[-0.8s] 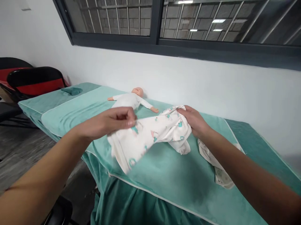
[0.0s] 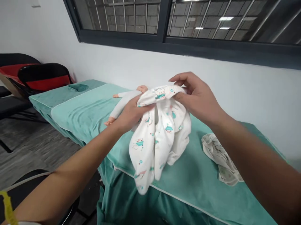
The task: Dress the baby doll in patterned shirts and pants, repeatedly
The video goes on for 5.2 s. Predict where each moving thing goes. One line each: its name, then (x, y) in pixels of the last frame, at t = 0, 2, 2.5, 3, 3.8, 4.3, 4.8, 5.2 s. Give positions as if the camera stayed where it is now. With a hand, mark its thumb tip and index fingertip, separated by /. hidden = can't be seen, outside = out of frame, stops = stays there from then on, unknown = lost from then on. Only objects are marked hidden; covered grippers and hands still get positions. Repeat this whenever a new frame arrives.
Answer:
white baby garment with teal print: (159, 128) hidden hidden (90, 177) (90, 177) (90, 177) hidden hidden
cream patterned long-sleeved baby shirt: (228, 166) (228, 166) (238, 160) (220, 155) (176, 151) (175, 144) stops
cream patterned baby pants: (214, 149) (214, 149) (216, 148) (211, 139) (183, 131) (250, 134) (235, 150) (228, 159)
right hand: (171, 96)/(168, 86) (166, 159)/(163, 160) (219, 165)/(218, 158) (217, 152)/(214, 152) (180, 140)/(180, 135) (231, 130)/(224, 123) unknown

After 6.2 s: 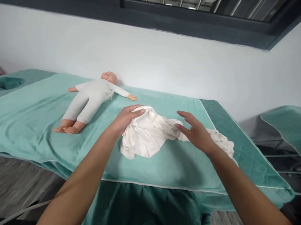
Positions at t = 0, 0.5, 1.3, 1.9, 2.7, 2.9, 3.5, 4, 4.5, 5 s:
cream patterned long-sleeved baby shirt: (146, 133) (144, 109) (154, 125) (152, 127) (152, 123) (153, 125) (147, 122) (146, 122) (146, 123) (150, 121)
left hand: (146, 111)/(147, 110) (124, 85)/(131, 78) (116, 94)/(115, 93) (144, 111)/(141, 106) unknown
right hand: (177, 124)/(178, 112) (163, 89)/(160, 86) (186, 101)/(187, 101) (157, 114)/(163, 107) (160, 111)/(161, 106) (152, 112)/(157, 107) (147, 116)/(149, 110) (139, 103)/(140, 102) (132, 107)/(132, 103) (163, 106)/(161, 103)

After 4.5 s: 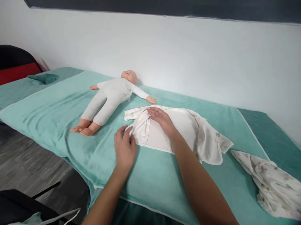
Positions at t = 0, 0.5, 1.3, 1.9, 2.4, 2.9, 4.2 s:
cream patterned long-sleeved baby shirt: (165, 133) (170, 131) (173, 132) (167, 132) stops
baby doll with white cloth body: (116, 91) (116, 91) (116, 91) (116, 91) (116, 91) (118, 92) (175, 131)
left hand: (132, 135)/(133, 127) (137, 140)/(144, 135) (151, 149)/(154, 144) (156, 149)/(153, 151) (100, 105)/(96, 96) (104, 85)/(112, 98) (159, 130)/(162, 129)
right hand: (152, 114)/(151, 108) (190, 116)/(188, 111) (227, 127)/(228, 122) (176, 124)/(184, 119) (139, 89)/(145, 87) (125, 74)/(132, 77) (145, 113)/(147, 109)

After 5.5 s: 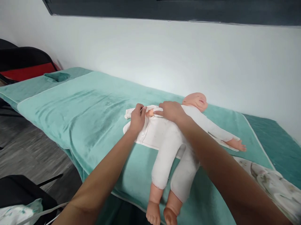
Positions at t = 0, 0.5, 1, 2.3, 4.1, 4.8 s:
cream patterned long-sleeved baby shirt: (150, 131) (153, 131) (155, 128) (156, 121) (188, 136) (174, 123)
baby doll with white cloth body: (181, 133) (180, 132) (184, 128) (166, 123) (161, 121) (166, 127)
left hand: (145, 108)/(144, 110) (156, 110)/(155, 114) (153, 106)/(152, 111) (138, 111)/(141, 103) (186, 115)/(190, 114) (183, 103)/(186, 102)
right hand: (155, 111)/(160, 111) (162, 109)/(160, 107) (206, 116)/(210, 117) (186, 115)/(177, 115) (245, 117)/(231, 125) (180, 134)/(179, 119)

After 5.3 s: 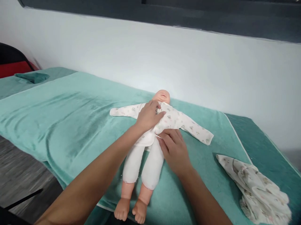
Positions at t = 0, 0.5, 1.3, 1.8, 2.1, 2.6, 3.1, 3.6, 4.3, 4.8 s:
cream patterned long-sleeved baby shirt: (165, 122) (158, 126) (165, 116) (166, 116) (166, 117) (164, 117) (161, 115) (163, 117) stops
cream patterned baby pants: (259, 191) (259, 191) (259, 191) (259, 191) (259, 191) (259, 191) (259, 191) (259, 191) (259, 191) (229, 172)
baby doll with white cloth body: (153, 130) (153, 130) (161, 120) stops
left hand: (163, 112)/(160, 109) (137, 118)/(139, 119) (153, 113)/(153, 107) (131, 109)/(125, 105) (128, 107)/(124, 102) (126, 107)/(124, 106) (144, 115)/(147, 111) (146, 119)/(146, 115) (141, 129)/(143, 127) (138, 144)/(139, 144)
right hand: (160, 138)/(155, 137) (184, 128)/(184, 137) (178, 121)/(176, 121) (201, 126)/(204, 125) (204, 123)/(209, 125) (190, 127)/(195, 125) (168, 125)/(165, 125) (175, 144)/(173, 142) (247, 214)/(258, 201) (218, 183)/(223, 179)

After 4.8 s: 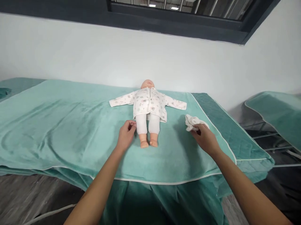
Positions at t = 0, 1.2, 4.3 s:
cream patterned baby pants: (195, 123) (138, 119) (139, 121)
left hand: (136, 124)/(136, 124) (134, 113)/(126, 105) (136, 94)/(145, 92)
right hand: (191, 131)/(192, 128) (146, 122)/(138, 116) (157, 112)/(139, 114)

